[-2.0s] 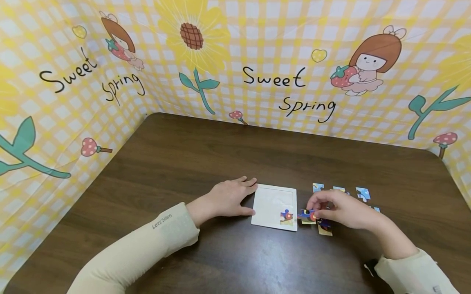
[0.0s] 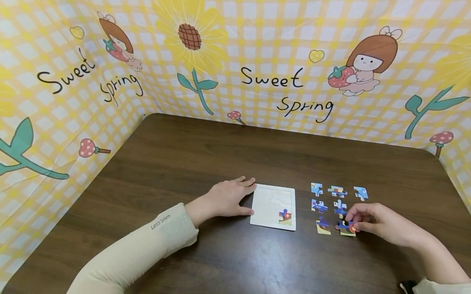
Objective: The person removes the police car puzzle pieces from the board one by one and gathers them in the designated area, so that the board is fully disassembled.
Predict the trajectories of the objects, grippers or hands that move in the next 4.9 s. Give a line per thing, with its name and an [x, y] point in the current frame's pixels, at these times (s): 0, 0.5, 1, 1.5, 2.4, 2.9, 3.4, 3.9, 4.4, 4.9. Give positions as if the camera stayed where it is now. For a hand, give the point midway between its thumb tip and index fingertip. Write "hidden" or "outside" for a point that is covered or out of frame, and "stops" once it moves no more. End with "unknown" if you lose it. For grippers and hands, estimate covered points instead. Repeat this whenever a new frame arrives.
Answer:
right hand: [340, 222] [342, 221] [334, 211] [308, 204] [277, 208] [277, 210] [278, 210] [277, 211] [277, 211] [284, 209]

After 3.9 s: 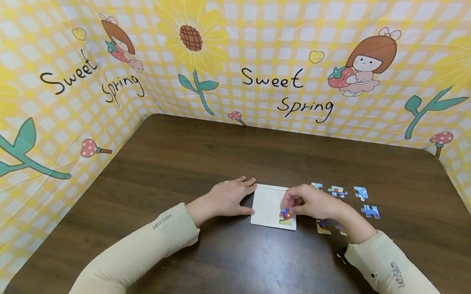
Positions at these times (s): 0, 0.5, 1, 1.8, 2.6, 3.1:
blue and yellow puzzle corner piece with red wheel: [286, 216] [286, 216] [294, 216] [326, 214] [359, 218] [372, 225]
right hand: [277, 211] [277, 210] [284, 209] [317, 207] [350, 211] [363, 215]

